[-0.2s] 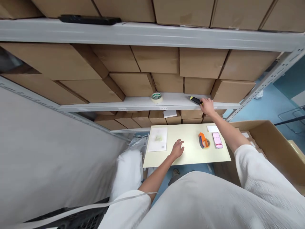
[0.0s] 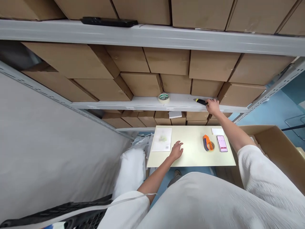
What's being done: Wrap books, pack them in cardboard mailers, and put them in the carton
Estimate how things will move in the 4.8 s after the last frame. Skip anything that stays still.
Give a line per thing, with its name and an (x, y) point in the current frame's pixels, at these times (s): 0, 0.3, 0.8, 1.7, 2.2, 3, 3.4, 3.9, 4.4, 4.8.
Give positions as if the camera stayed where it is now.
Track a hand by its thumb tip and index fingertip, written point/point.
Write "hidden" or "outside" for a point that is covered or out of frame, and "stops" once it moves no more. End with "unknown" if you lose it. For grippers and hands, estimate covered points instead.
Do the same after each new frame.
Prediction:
left hand: (181, 149)/(183, 144) (178, 148)/(180, 143) (172, 147)/(173, 142) (137, 225)/(129, 217) outside unknown
right hand: (207, 105)/(205, 103) (205, 106)/(204, 103) (188, 130)/(185, 130) (139, 193)/(136, 197) outside unknown

